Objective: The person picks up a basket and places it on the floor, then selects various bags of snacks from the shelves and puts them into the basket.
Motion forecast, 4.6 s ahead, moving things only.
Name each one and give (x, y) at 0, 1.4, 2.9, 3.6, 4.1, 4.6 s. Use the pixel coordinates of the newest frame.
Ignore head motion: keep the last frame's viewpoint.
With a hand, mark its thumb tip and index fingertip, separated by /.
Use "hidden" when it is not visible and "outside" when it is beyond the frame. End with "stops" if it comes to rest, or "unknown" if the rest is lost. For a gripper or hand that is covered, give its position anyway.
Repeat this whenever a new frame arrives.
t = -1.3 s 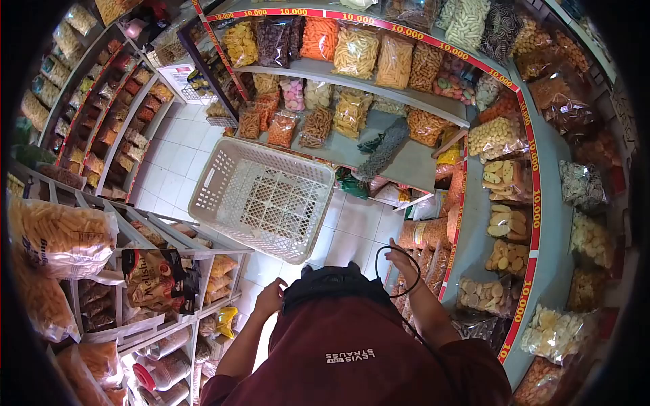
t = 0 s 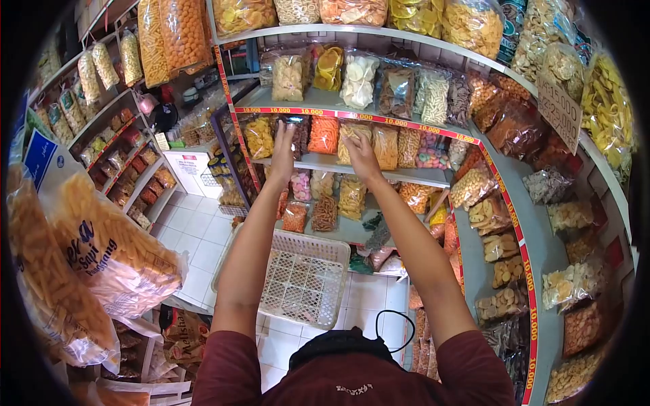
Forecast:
white plastic basket: (289, 276) (289, 276) (272, 272) (259, 268) (247, 262) (232, 250)
right hand: (344, 138)/(354, 130) (299, 128)/(308, 125) (293, 238)/(285, 233) (278, 234)/(272, 231) (269, 228)/(262, 224) (245, 235)/(237, 233)

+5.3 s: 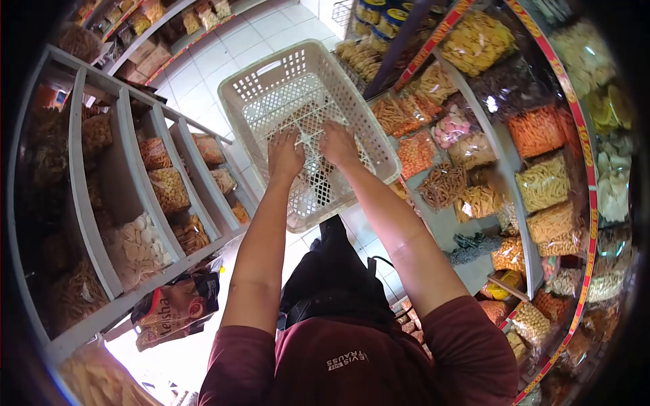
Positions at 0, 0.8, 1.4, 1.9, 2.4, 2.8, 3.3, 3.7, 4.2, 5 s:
bag of pale yellow chips: (583, 57) (583, 57) (584, 51) (578, 51) (589, 42) hidden outside (288, 111) (302, 165) (310, 183)

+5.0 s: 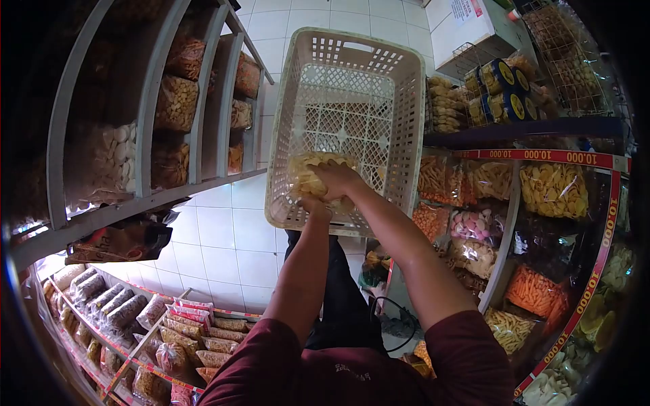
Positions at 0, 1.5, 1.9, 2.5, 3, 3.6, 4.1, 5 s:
bag of pale yellow chips: (317, 181) (332, 186) stops
left hand: (299, 190)/(310, 180) (340, 106)/(301, 99) unknown
right hand: (323, 202)/(311, 167) (361, 151)/(378, 97) unknown

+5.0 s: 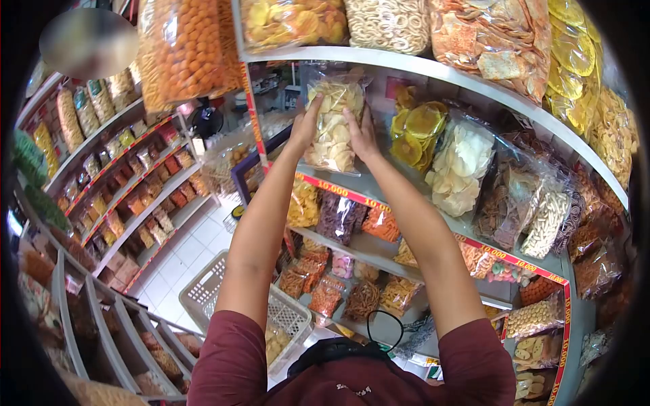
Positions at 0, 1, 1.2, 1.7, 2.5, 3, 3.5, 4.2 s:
bag of pale yellow chips: (333, 122) (166, 227) (168, 259) (214, 304) (233, 324) (235, 326) (235, 324) (264, 326)
left hand: (318, 97)/(314, 107) (137, 231)/(153, 214) (145, 273)/(154, 254) (207, 323)/(213, 316) (226, 341)/(235, 333) (235, 340)/(230, 341) (235, 338)/(229, 341) (191, 229)/(186, 226)
right hand: (346, 111)/(359, 100) (156, 242)/(171, 176) (167, 270)/(159, 218) (209, 309)/(190, 285) (241, 329)/(220, 318) (247, 336)/(228, 324) (245, 334)/(231, 323) (205, 225)/(204, 204)

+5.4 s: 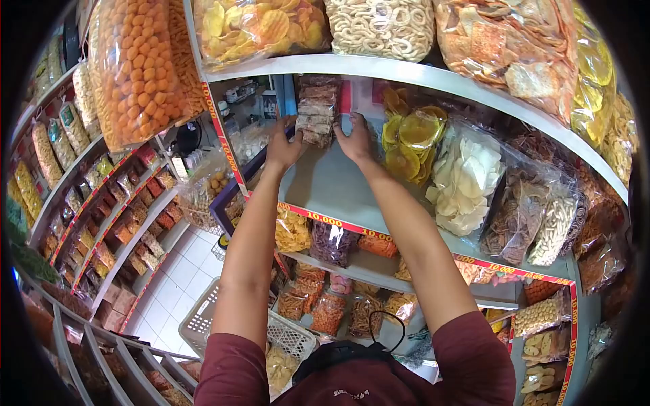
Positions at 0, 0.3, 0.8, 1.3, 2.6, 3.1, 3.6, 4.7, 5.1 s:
bag of brown stacked wafer snacks: (317, 112) (317, 112) (316, 121) (315, 128) (301, 129) (232, 189) (151, 273) (221, 337) (222, 340)
left hand: (299, 130)/(287, 116) (300, 129)/(288, 115) (304, 132)/(292, 118) (307, 130)/(297, 119) (282, 128)/(270, 121) (212, 217)/(206, 205) (153, 290)/(156, 285) (212, 344)/(212, 351) (215, 346)/(216, 354)
right hand: (336, 126)/(353, 113) (335, 126)/(352, 113) (328, 131)/(349, 119) (317, 127)/(341, 110) (299, 148)/(321, 125) (234, 239)/(255, 196) (170, 294)/(168, 259) (230, 329)/(220, 327) (233, 335)/(219, 328)

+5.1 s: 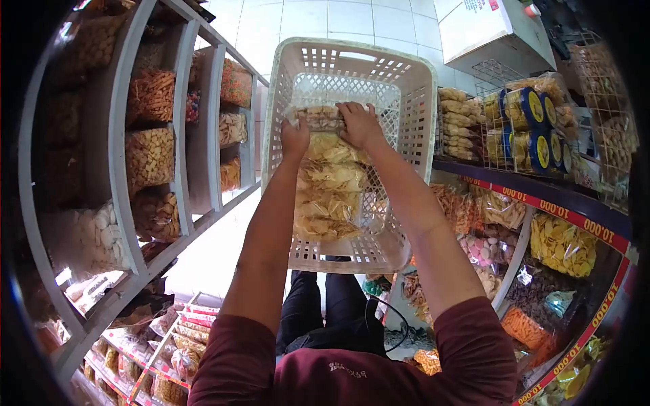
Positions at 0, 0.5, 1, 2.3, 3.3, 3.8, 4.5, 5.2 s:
bag of brown stacked wafer snacks: (323, 120) (341, 140) (341, 140) (341, 140) (341, 140) (341, 140) (341, 140) hidden
bag of bright yellow round crackers: (575, 373) (575, 373) (575, 373) hidden (583, 353) hidden hidden hidden
left hand: (304, 115)/(288, 118) (344, 95)/(303, 92) unknown
right hand: (343, 133)/(340, 104) (372, 142)/(389, 97) unknown

